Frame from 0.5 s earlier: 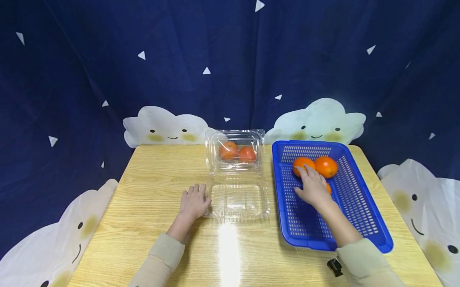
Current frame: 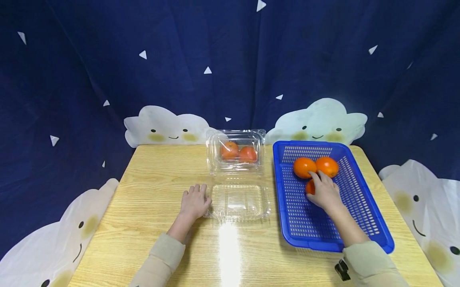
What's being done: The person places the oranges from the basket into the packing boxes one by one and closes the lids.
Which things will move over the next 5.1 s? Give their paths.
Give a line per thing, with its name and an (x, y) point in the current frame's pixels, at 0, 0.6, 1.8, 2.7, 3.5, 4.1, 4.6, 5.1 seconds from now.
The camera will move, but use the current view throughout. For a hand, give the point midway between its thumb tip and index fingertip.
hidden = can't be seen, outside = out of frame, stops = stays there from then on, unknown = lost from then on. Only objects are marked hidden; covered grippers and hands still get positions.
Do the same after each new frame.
orange: (313, 188) (315, 188) (314, 190) (302, 181) (283, 173) (264, 171) (248, 176) (236, 181)
right hand: (311, 183) (313, 188) (314, 190) (305, 180) (285, 173) (266, 171) (251, 175) (238, 181)

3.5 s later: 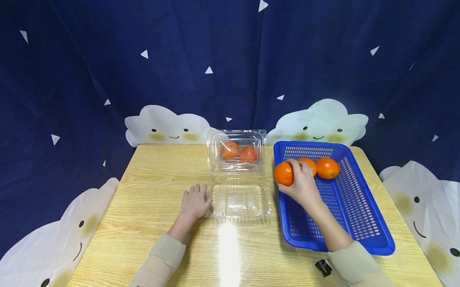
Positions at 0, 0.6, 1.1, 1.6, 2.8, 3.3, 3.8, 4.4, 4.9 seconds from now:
orange: (285, 174) (266, 172) (250, 176) (238, 181) (223, 189) stops
right hand: (285, 173) (267, 172) (251, 175) (238, 181) (223, 188) (221, 189) (220, 186) (220, 185) (225, 185)

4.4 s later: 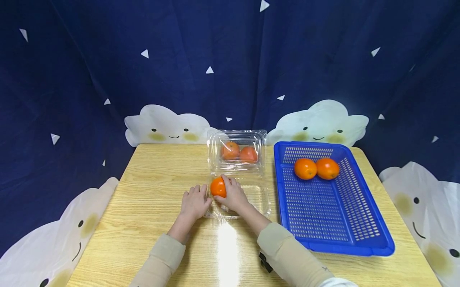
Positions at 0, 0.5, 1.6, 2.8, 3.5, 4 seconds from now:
right hand: (220, 185) (225, 185) (263, 171) (298, 160) (302, 165) (301, 166)

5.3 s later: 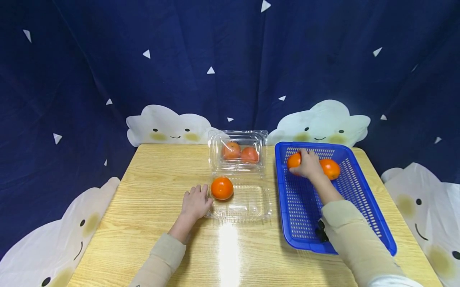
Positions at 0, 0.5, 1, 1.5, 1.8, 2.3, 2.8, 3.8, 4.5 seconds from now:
orange: (296, 162) (295, 159) (290, 157) (277, 162) (266, 169) (251, 180) (242, 190) (236, 199) (234, 204)
right hand: (297, 160) (297, 157) (292, 156) (278, 162) (267, 169) (251, 180) (241, 190) (235, 198) (233, 203)

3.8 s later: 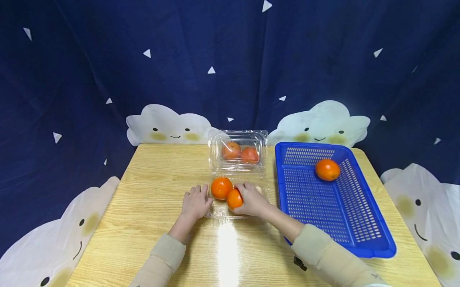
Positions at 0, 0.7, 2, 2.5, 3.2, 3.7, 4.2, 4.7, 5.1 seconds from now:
right hand: (235, 198) (233, 203) (234, 201) (235, 200) (250, 183) (270, 169) (289, 161) (306, 155) (316, 154)

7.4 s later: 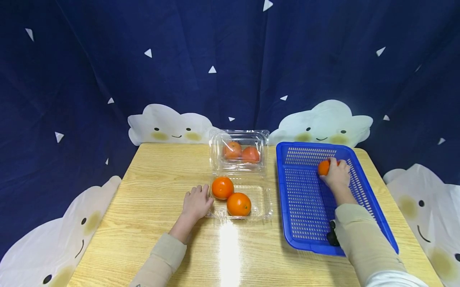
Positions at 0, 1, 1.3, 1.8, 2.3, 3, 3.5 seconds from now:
orange: (328, 168) (320, 168) (316, 164) (311, 159) (303, 154) (283, 154) (267, 164)
right hand: (328, 167) (322, 165) (318, 162) (315, 157) (307, 152) (286, 153) (269, 163)

